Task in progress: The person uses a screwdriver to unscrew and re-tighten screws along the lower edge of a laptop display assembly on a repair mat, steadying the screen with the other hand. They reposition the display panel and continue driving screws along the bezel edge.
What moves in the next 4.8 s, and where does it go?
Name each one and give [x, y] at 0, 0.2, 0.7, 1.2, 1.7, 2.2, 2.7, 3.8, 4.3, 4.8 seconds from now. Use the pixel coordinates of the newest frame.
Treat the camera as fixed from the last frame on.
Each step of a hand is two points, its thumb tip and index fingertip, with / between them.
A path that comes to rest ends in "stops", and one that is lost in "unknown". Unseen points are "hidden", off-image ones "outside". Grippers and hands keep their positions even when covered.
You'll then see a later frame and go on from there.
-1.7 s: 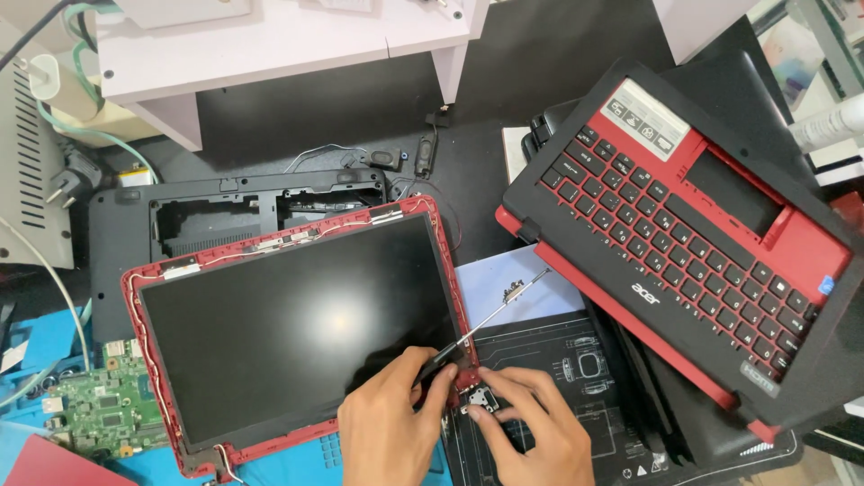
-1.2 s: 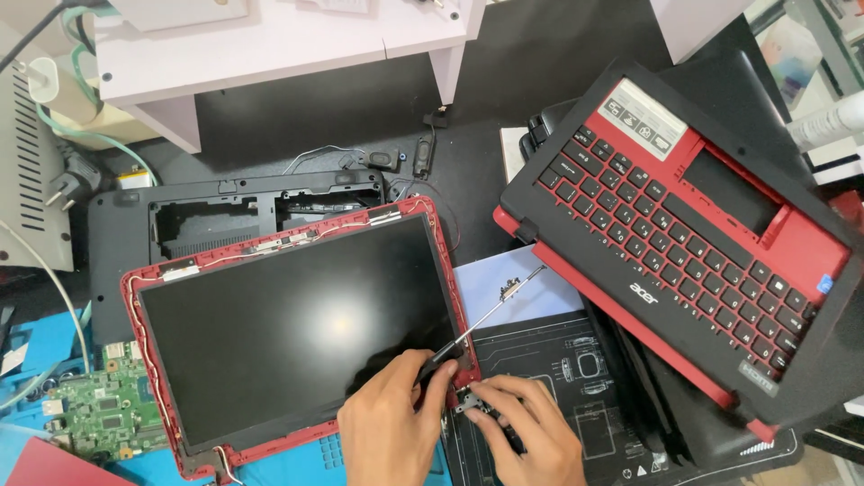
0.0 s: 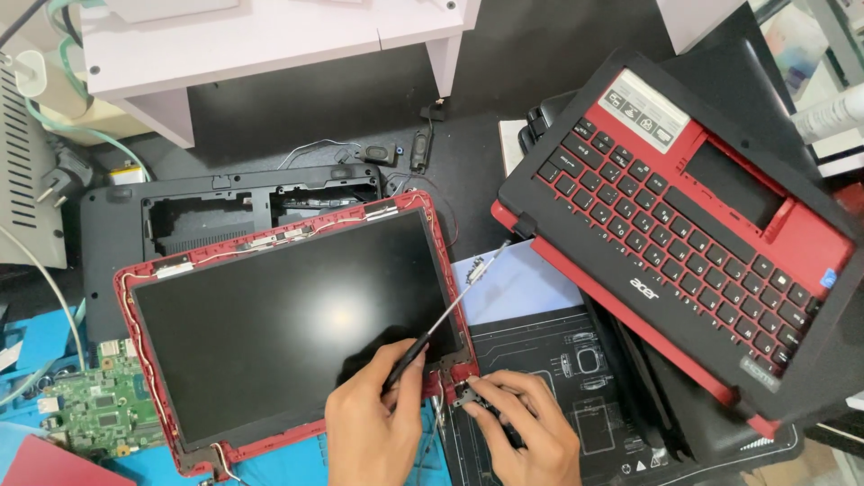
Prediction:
black-handled screwdriver: [435, 328] [434, 329] [448, 346] [470, 353] [470, 357] [468, 355] [462, 346] [435, 370] [372, 412] [363, 421]
small metal laptop hinge: [466, 396] [468, 397] [473, 397] [485, 415] [490, 408] [470, 419] [470, 414] [468, 394] [468, 405] [468, 405]
left hand: [418, 359]/[414, 338] [413, 359]/[412, 337] [433, 374]/[432, 362] [455, 380]/[450, 374] [459, 387]/[449, 380] [453, 382]/[446, 396] [458, 368]/[429, 369] [385, 401]/[381, 395] [337, 442]/[323, 417] [339, 443]/[338, 405]
right hand: [471, 408]/[475, 379] [471, 409]/[475, 381] [484, 413]/[492, 394] [480, 434]/[482, 434] [506, 401]/[503, 393] [481, 426]/[483, 401] [470, 430]/[477, 398] [468, 402]/[471, 355] [479, 379]/[476, 353] [481, 382]/[478, 370]

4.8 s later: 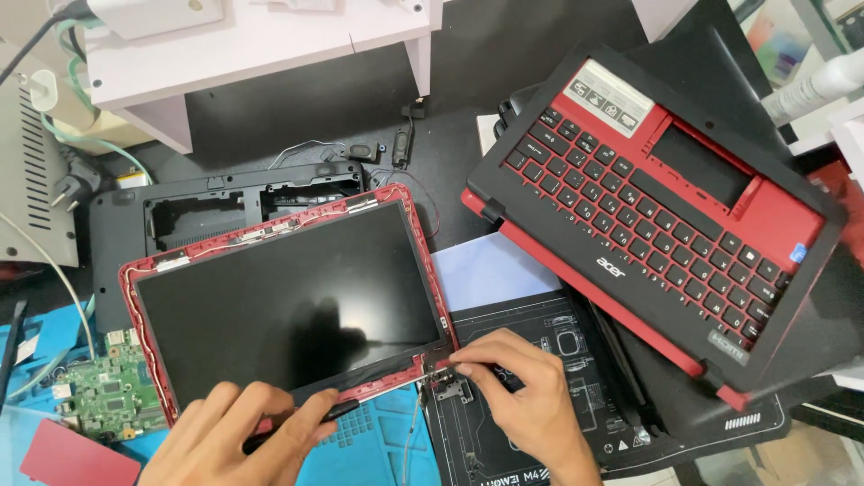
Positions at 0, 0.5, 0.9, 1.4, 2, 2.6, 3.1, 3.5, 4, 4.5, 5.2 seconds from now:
black-handled screwdriver: [348, 405] [358, 395] [359, 393] [379, 377] [407, 369] [444, 360] [460, 349] [461, 353] [463, 357] [461, 343] hidden
left hand: [326, 426]/[324, 390] [338, 427]/[324, 383] [337, 417]/[328, 373] [340, 398]/[342, 380] [377, 404]/[369, 397] [458, 401]/[438, 400] [493, 399]/[476, 368] [455, 380]/[436, 369] [468, 388]/[445, 377] [466, 399]/[467, 368] [460, 388]/[425, 369]
right hand: [464, 366]/[460, 355] [463, 362]/[463, 349] [462, 361]/[463, 350] [453, 367]/[456, 345] [452, 370]/[445, 349] [456, 366]/[450, 347] [456, 385]/[460, 368] [459, 381]/[459, 365] [456, 386]/[458, 363] [461, 384]/[461, 364] [461, 376]/[460, 358]

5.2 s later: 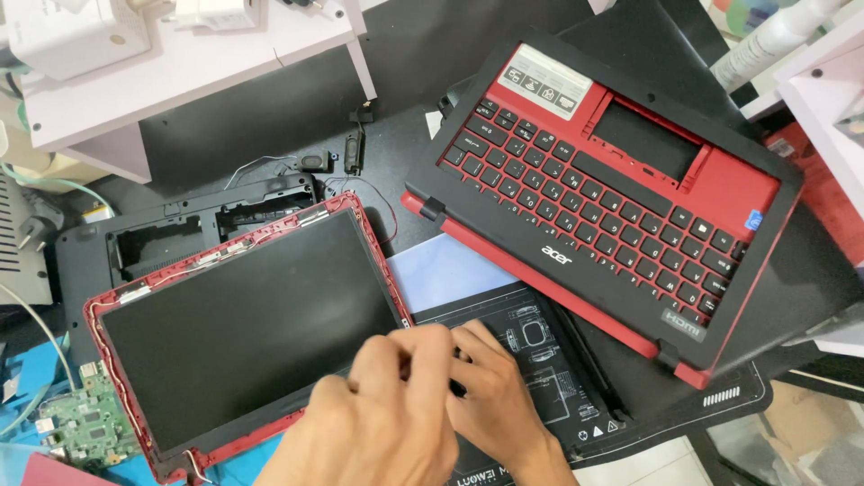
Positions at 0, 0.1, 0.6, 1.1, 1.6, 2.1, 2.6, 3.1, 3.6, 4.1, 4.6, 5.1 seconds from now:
black-handled screwdriver: hidden hidden hidden hidden hidden [239, 400] [147, 427] [99, 455] [61, 453] [267, 389] [287, 380] hidden
laptop display assembly with red frame: [252, 335] [252, 335] [252, 335] [252, 335] [252, 335] [252, 335] [252, 335] [253, 347] [211, 343] [210, 328] [209, 332] [198, 335]
left hand: [410, 393]/[373, 377] [406, 390]/[367, 380] [436, 389]/[402, 353] [434, 388]/[409, 369] [406, 424]/[359, 412] [221, 435]/[207, 415] [148, 482]/[168, 477] outside outside [217, 444]/[233, 386] [238, 436]/[247, 379] [365, 430]/[327, 400]
right hand: [430, 379]/[426, 361] [426, 377]/[424, 362] [410, 382]/[411, 345] [408, 371]/[410, 337] [426, 371]/[427, 348] [424, 350]/[427, 344] [411, 334]/[406, 303] [407, 338]/[403, 315] [381, 355]/[373, 313] [371, 356]/[365, 303] stops

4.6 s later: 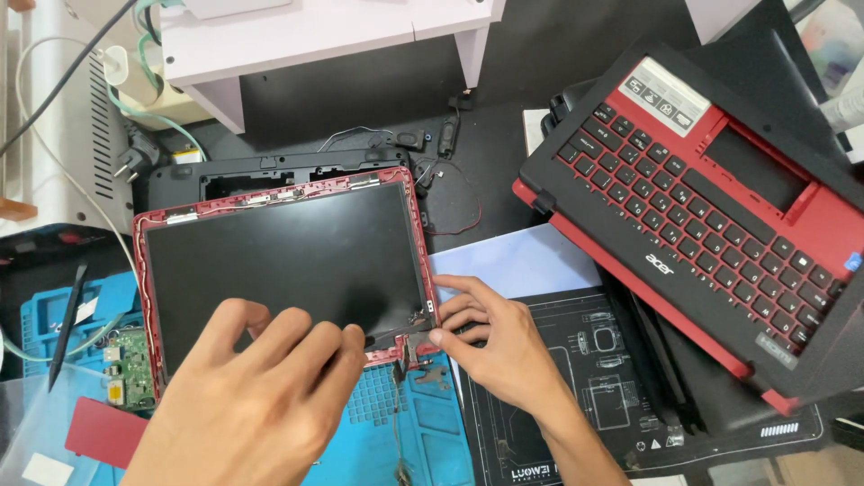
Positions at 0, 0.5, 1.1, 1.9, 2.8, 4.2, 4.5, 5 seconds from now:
black-handled screwdriver: [375, 337] hidden hidden hidden hidden [338, 350] [335, 352] [340, 360]
laptop display assembly with red frame: [288, 283] [279, 284] [275, 295] [280, 307] stops
left hand: [326, 382]/[340, 329] [450, 397]/[415, 362] [454, 382]/[421, 344] [445, 378]/[415, 344] [423, 380]/[392, 356] [245, 407]/[278, 345] [245, 411]/[279, 346] [279, 415]/[301, 362]
right hand: [434, 336]/[433, 282] [437, 338]/[435, 278] [437, 338]/[435, 288] [431, 339]/[431, 310] [432, 337]/[432, 311] [428, 336]/[427, 315] [430, 332]/[428, 320] [430, 338]/[430, 323]

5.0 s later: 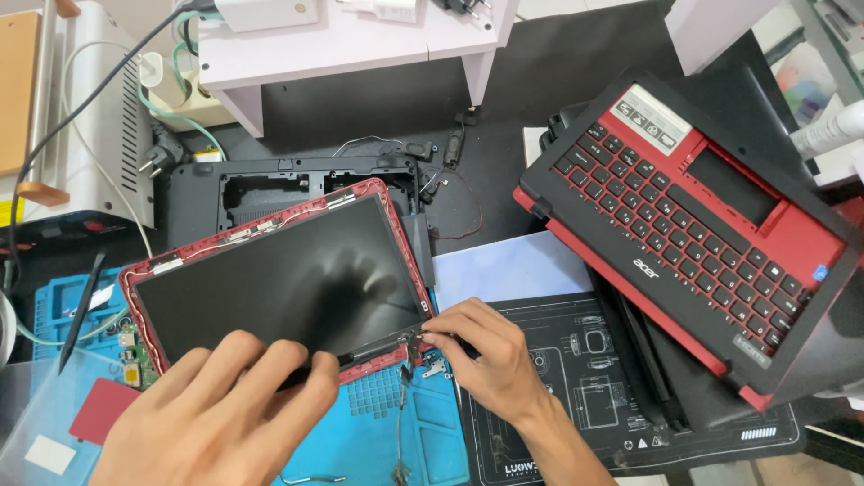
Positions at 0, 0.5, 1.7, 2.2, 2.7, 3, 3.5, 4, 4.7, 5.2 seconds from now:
black-handled screwdriver: [347, 358] [353, 358] [386, 381] [401, 387] [398, 401] [400, 393] [401, 392] [395, 388] [404, 373] [402, 377]
left hand: [287, 410]/[310, 359] [293, 408]/[311, 357] [365, 419]/[357, 412] [370, 428]/[379, 439] [382, 421]/[385, 420] [406, 412]/[390, 419] [379, 412]/[377, 422] [405, 436]/[373, 428] [398, 397]/[387, 419] [396, 408]/[404, 413]
right hand: [432, 339]/[433, 325] [431, 342]/[432, 329] [427, 338]/[431, 285] stops

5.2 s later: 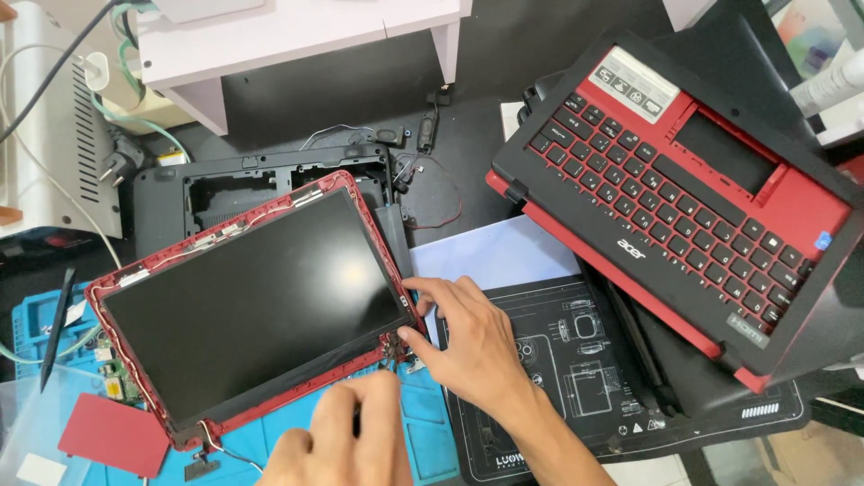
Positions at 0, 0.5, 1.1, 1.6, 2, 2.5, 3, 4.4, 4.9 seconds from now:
black-handled screwdriver: [378, 378] [384, 379] [388, 382] [387, 390] [350, 382] [305, 372] [311, 379] [303, 378] [305, 370]
left hand: [373, 411]/[381, 415] [359, 421]/[372, 426] [338, 399]/[355, 414] [345, 407]/[366, 418] [336, 418]/[312, 401] [278, 386]/[267, 377] [287, 398]/[279, 379] [275, 398]/[265, 390] [278, 391]/[272, 371]
right hand: [407, 335]/[407, 283] [408, 336]/[407, 282] [410, 332]/[409, 285] [410, 334]/[409, 287] [412, 334]/[412, 286] [402, 354]/[394, 321] [398, 354]/[397, 333] [408, 320]/[408, 317] [417, 312]/[406, 302]

